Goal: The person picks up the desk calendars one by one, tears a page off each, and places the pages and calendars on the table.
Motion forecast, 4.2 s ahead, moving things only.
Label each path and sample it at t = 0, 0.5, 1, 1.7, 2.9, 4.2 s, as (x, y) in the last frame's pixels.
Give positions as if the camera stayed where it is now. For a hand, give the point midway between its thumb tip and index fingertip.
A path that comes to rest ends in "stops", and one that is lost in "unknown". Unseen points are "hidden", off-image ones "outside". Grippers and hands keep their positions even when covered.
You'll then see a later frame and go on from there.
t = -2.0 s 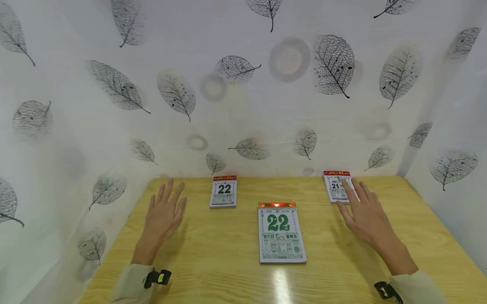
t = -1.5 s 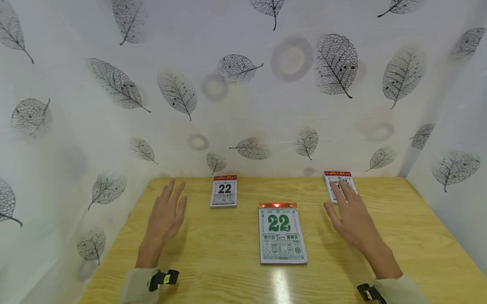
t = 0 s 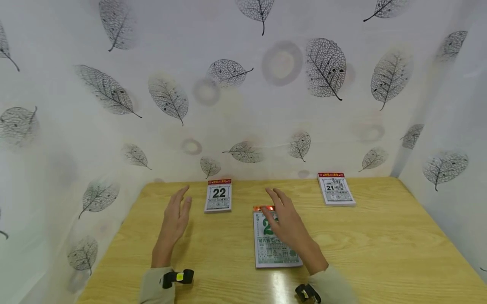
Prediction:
left hand: (188, 193) (192, 191) (195, 193) (197, 196) (204, 204) (205, 209)
right hand: (265, 199) (251, 197) (238, 197) (230, 198) (226, 202) (224, 205)

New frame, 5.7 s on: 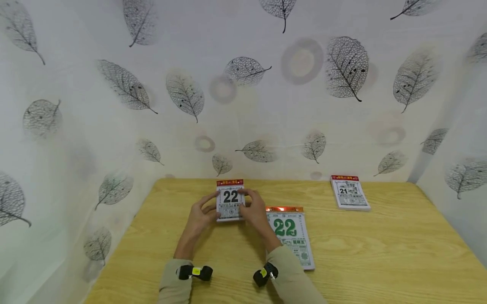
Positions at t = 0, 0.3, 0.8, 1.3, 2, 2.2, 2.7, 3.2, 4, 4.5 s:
small tear-off calendar with red header and black numerals: (231, 200) (232, 199) (236, 197) (243, 198) (252, 200) (255, 200) (266, 204) (275, 206) (283, 207) (282, 209)
thin white calendar page with black 22: (231, 202) (232, 200) (236, 199) (243, 199) (252, 202) (255, 203) (266, 207) (275, 209) (283, 210) (282, 212)
left hand: (219, 204) (220, 202) (222, 199) (229, 200) (239, 202) (241, 202) (252, 207) (261, 209) (268, 207) (267, 198)
right hand: (239, 199) (241, 197) (246, 195) (253, 196) (264, 198) (267, 198) (279, 203) (289, 205) (296, 207) (295, 209)

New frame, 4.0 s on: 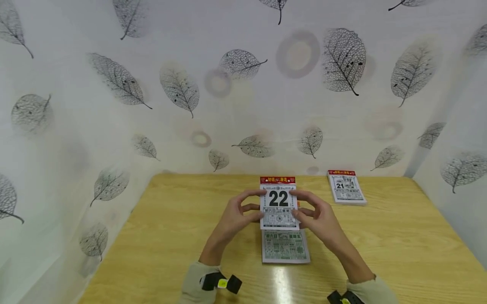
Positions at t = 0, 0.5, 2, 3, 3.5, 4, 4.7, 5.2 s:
left hand: (264, 203) (263, 194) stops
right hand: (292, 203) (291, 205) (283, 215) (278, 229) (279, 231) (282, 230) (284, 228) (286, 223)

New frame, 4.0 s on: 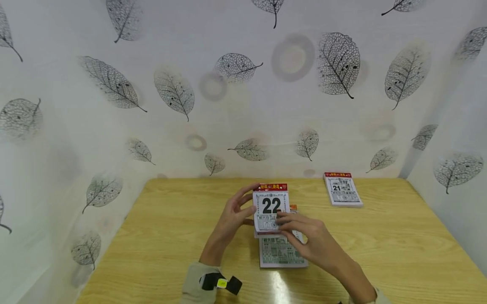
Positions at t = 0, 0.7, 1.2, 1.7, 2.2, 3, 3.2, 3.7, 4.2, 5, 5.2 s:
small tear-off calendar with red header and black numerals: (272, 210) (273, 210) (274, 212) (274, 213) (276, 216) (276, 215) (277, 215) (277, 216) (279, 218) stops
thin white calendar page with black 22: (272, 211) (273, 211) (274, 211) (274, 209) (274, 205) (279, 198) (281, 197) (283, 199) (287, 198) stops
left hand: (257, 196) (258, 195) (259, 196) (259, 196) (260, 197) (261, 199) (262, 199) (262, 198) (266, 200) stops
right hand: (280, 234) (282, 232) (284, 227) (283, 211) (285, 214) (283, 208) (285, 206) (285, 200) (290, 195) (294, 190) (294, 189)

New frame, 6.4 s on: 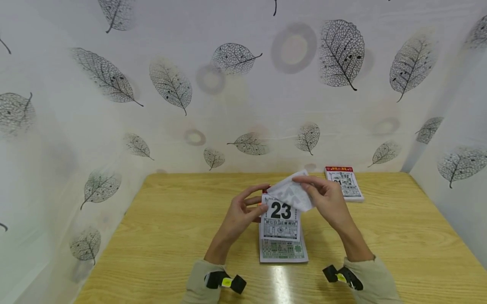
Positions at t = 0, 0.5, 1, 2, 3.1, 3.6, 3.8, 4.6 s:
small tear-off calendar with red header and black numerals: (281, 214) (282, 214) (282, 214) (283, 215) (279, 214) (274, 212) (272, 211) (263, 209)
thin white calendar page with black 22: (291, 191) (296, 189) (300, 188) (309, 185) (317, 183) (324, 179) (325, 178) (313, 185)
left hand: (268, 197) (268, 197) (268, 197) (270, 198) (265, 198) (259, 195) (258, 195) (250, 194)
right hand: (300, 183) (303, 181) (308, 178) (318, 175) (326, 176) (334, 174) (335, 174) (328, 177)

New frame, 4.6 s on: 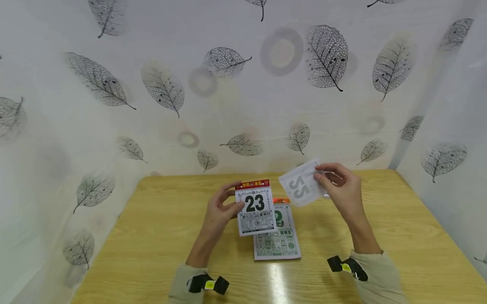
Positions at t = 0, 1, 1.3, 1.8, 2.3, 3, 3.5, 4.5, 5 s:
small tear-off calendar with red header and black numerals: (256, 207) (220, 212) (209, 219) (194, 227) (190, 229) (184, 232) stops
thin white calendar page with black 22: (303, 182) (270, 195) (254, 201) (236, 198) (224, 214) (220, 225) (218, 229) stops
left hand: (242, 193) (206, 200) (197, 205) (182, 212) (178, 213) (176, 219) (177, 222) (181, 216) (191, 212)
right hand: (317, 174) (283, 184) (264, 188) (244, 192) (225, 223) (215, 241) (213, 244) (218, 233) (228, 224)

